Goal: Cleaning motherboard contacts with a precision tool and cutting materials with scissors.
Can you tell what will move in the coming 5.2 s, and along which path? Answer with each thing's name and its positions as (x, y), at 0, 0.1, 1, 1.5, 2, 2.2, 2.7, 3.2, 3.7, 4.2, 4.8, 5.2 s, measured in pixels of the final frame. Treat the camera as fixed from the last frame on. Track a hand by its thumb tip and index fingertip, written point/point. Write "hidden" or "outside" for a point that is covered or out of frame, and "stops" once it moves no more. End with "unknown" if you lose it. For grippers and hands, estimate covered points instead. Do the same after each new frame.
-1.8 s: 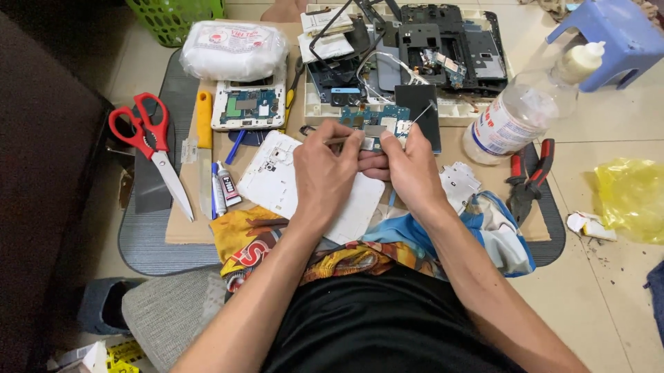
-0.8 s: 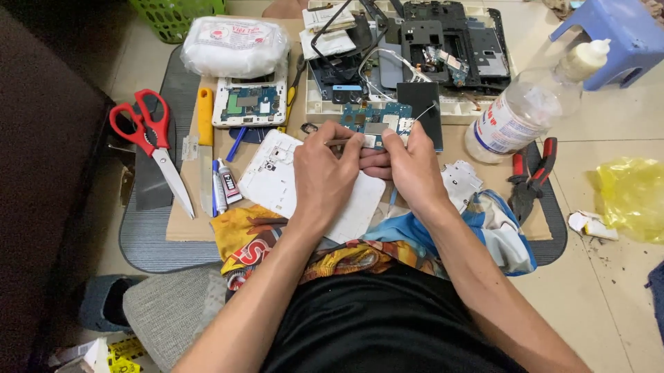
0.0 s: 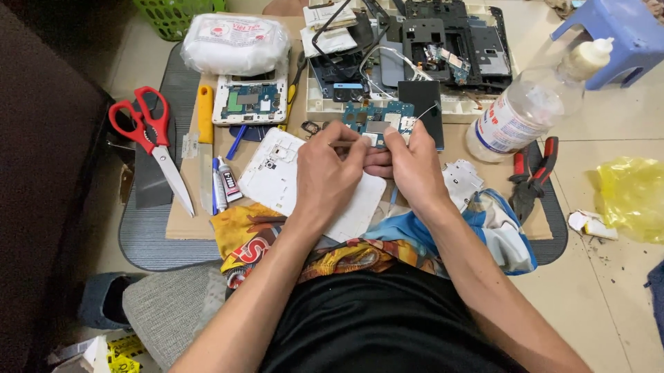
blue phone motherboard: (379, 120) (378, 119) (378, 120) (376, 122) (375, 123) (375, 123) (372, 130) (371, 132) (370, 134) (369, 135) (372, 132) (373, 131)
thin metal precision tool: (345, 144) (339, 140) (347, 145) (340, 129) (337, 130) (336, 129) (333, 128) (329, 130) (337, 138) (333, 133) (338, 131) (347, 135)
left hand: (364, 140)/(365, 144) (358, 138)/(356, 141) (367, 144)/(363, 146) (359, 126)/(356, 128) (361, 126)/(358, 129) (359, 124)/(357, 129) (356, 123)/(353, 126) (349, 129)/(342, 126) (356, 140)/(353, 137) (354, 132)/(353, 135) (363, 130)/(361, 134) (368, 133)/(365, 136)
right hand: (386, 129)/(394, 124) (389, 129)/(391, 124) (388, 131)/(394, 122) (386, 132)/(384, 126) (384, 135)/(378, 133) (384, 132)/(379, 132) (386, 138)/(405, 123) (389, 143)/(410, 115) (387, 149)/(405, 119) (383, 149)/(385, 147) (387, 145)/(387, 150) (387, 144)/(386, 148)

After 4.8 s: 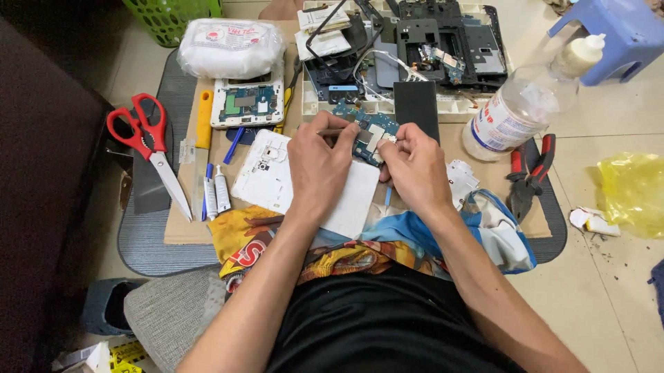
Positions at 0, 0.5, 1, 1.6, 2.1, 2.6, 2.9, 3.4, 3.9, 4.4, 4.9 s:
thin metal precision tool: (333, 132) (342, 136) (341, 137) (342, 137) (334, 133) (338, 133) (337, 134) (343, 137) (347, 138) (334, 133) (349, 145)
left hand: (357, 130)/(356, 135) (363, 133)/(360, 136) (365, 134)/(364, 138) (363, 130)/(362, 136) (354, 129)/(355, 132) (359, 128)/(360, 133) (356, 129)/(357, 133) (362, 133)/(362, 137) (368, 136)/(366, 138) (363, 130)/(357, 131) (371, 141)/(369, 145)
right hand: (382, 145)/(382, 150) (382, 144)/(382, 148) (383, 143)/(379, 147) (383, 142)/(381, 146) (382, 141)/(381, 142) (383, 141)/(381, 143) (382, 142)/(381, 145) (383, 143)/(381, 146) (384, 143)/(382, 147) (390, 139)/(382, 134) (389, 141)/(379, 139)

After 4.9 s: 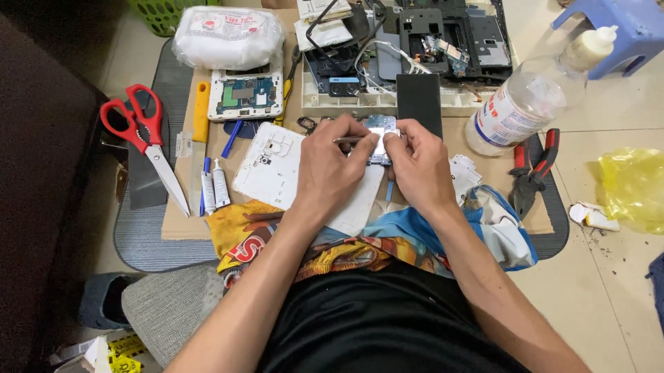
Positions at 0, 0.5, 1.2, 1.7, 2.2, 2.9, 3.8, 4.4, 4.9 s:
thin metal precision tool: (351, 139) (346, 132) (355, 136) (351, 132) (349, 143) (350, 144) (332, 131) (335, 130) (325, 121)
left hand: (374, 135)/(371, 139) (368, 131)/(364, 133) (382, 133)/(376, 136) (377, 129)/(373, 133) (373, 149)/(370, 148) (375, 147)/(370, 149) (355, 126)/(351, 128) (361, 126)/(357, 126) (346, 111)/(342, 114)
right hand: (392, 135)/(381, 133) (390, 133)/(381, 130) (388, 135)/(379, 133) (393, 134)/(381, 130) (396, 133)/(380, 131) (396, 133)/(379, 132) (400, 128)/(390, 130) (398, 129)/(388, 132) (399, 129)/(392, 121)

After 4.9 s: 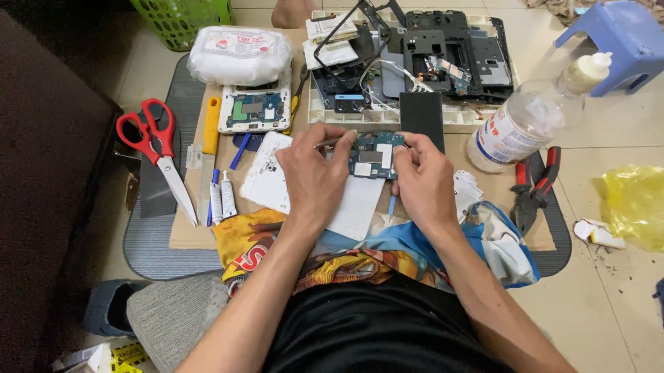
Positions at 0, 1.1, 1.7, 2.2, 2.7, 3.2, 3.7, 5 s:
thin metal precision tool: (330, 142) (319, 141) (319, 139) (352, 149) (337, 140) (359, 147) (362, 144) (362, 140)
left hand: (351, 132)/(347, 135) (336, 137)/(333, 138) (338, 134)/(335, 136) (371, 145)/(366, 146) (361, 135)/(358, 139) (379, 144)/(374, 146) (378, 140)/(376, 142) (380, 140)/(375, 139)
right hand: (401, 150)/(394, 141) (399, 153)/(399, 141) (399, 153)/(398, 140) (397, 152)/(395, 141) (398, 152)/(398, 141) (392, 154)/(391, 143) (390, 156)/(388, 145) (385, 158)/(384, 149)

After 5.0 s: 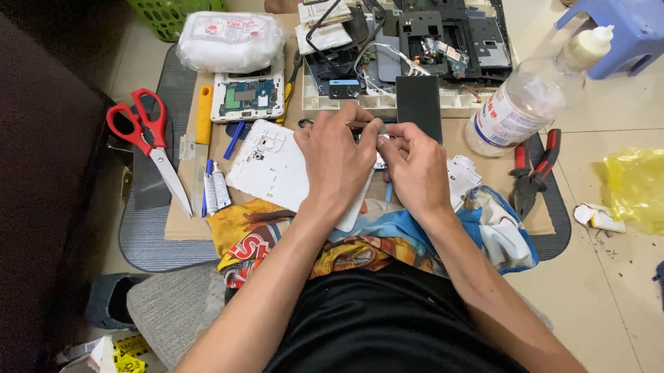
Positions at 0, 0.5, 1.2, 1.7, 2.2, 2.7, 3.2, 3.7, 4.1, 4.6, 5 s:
blue phone motherboard: (379, 146) (372, 145) (371, 147) (367, 152) (367, 147) (362, 151) (364, 150) (363, 150) (361, 142) (357, 140) (355, 140)
thin metal precision tool: (358, 124) (352, 129) (353, 123) (349, 125) (346, 125) (343, 125) (343, 126) (342, 125) (336, 126) (333, 127) (330, 125)
left hand: (376, 124)/(371, 123) (371, 131)/(366, 132) (372, 129)/(369, 130) (370, 137)/(368, 138) (368, 132)/(365, 130) (366, 130)/(365, 130) (372, 132)/(367, 133) (372, 131)/(366, 128) (361, 123)/(354, 127) (353, 130)/(350, 134) (345, 123)/(347, 130)
right hand: (382, 142)/(381, 133) (376, 157)/(392, 115) (377, 158)/(390, 120) (378, 158)/(390, 122) (380, 149)/(396, 122) (367, 145)/(375, 128) (375, 144)/(377, 135) (377, 141)/(378, 135) (367, 145)/(374, 136) stops

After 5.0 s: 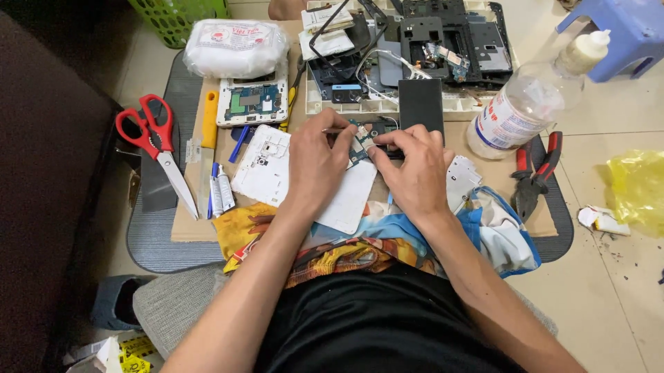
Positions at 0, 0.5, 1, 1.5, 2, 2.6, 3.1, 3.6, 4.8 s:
thin metal precision tool: (334, 130) (339, 131) (341, 133) (345, 140) (341, 136) (346, 140) (340, 136) stops
left hand: (349, 128)/(351, 134) (357, 128)/(356, 132) (364, 136)/(358, 140) (371, 145)/(365, 148) (367, 133)/(361, 135) (373, 141)/(365, 142) (360, 136)/(355, 139) (355, 134)/(353, 136) (359, 130)/(355, 135)

